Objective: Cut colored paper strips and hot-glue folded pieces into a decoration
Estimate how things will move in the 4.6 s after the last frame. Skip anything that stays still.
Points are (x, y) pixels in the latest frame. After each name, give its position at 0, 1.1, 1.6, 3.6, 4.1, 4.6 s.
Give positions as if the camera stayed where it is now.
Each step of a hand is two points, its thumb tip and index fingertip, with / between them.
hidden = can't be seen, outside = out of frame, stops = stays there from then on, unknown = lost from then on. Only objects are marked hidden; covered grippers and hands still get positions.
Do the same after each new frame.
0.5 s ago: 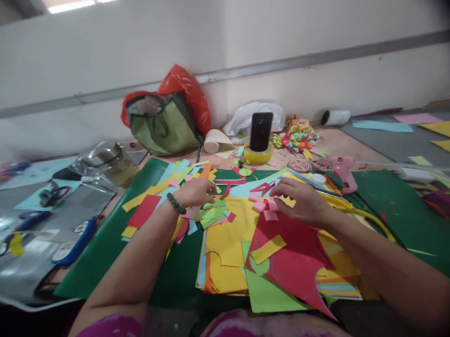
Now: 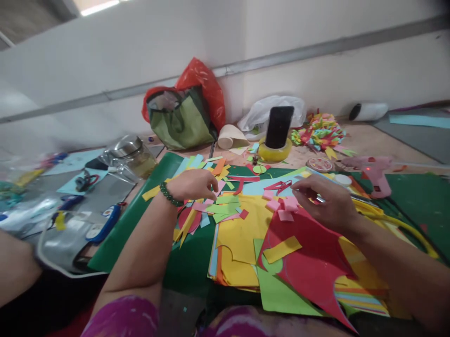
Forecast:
pink hot glue gun: (375, 170) (375, 170) (375, 170) hidden (333, 228) (435, 175)
small pink paper strip: (201, 205) (253, 184) (294, 197) (282, 226) stops
left hand: (217, 197)/(216, 194) (252, 198)/(241, 198) (302, 202)/(283, 211) (272, 228)/(268, 231) stops
right hand: (294, 190)/(293, 194) (288, 195)/(288, 183) (338, 202)/(343, 209) unknown

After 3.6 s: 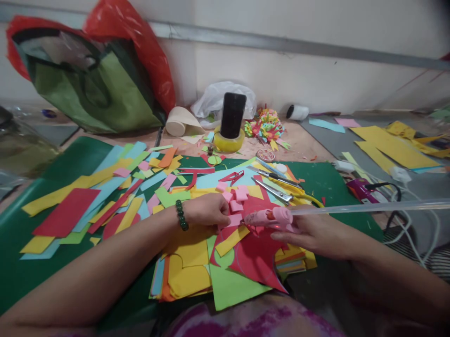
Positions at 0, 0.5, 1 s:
pink hot glue gun: hidden (274, 214) (335, 166)

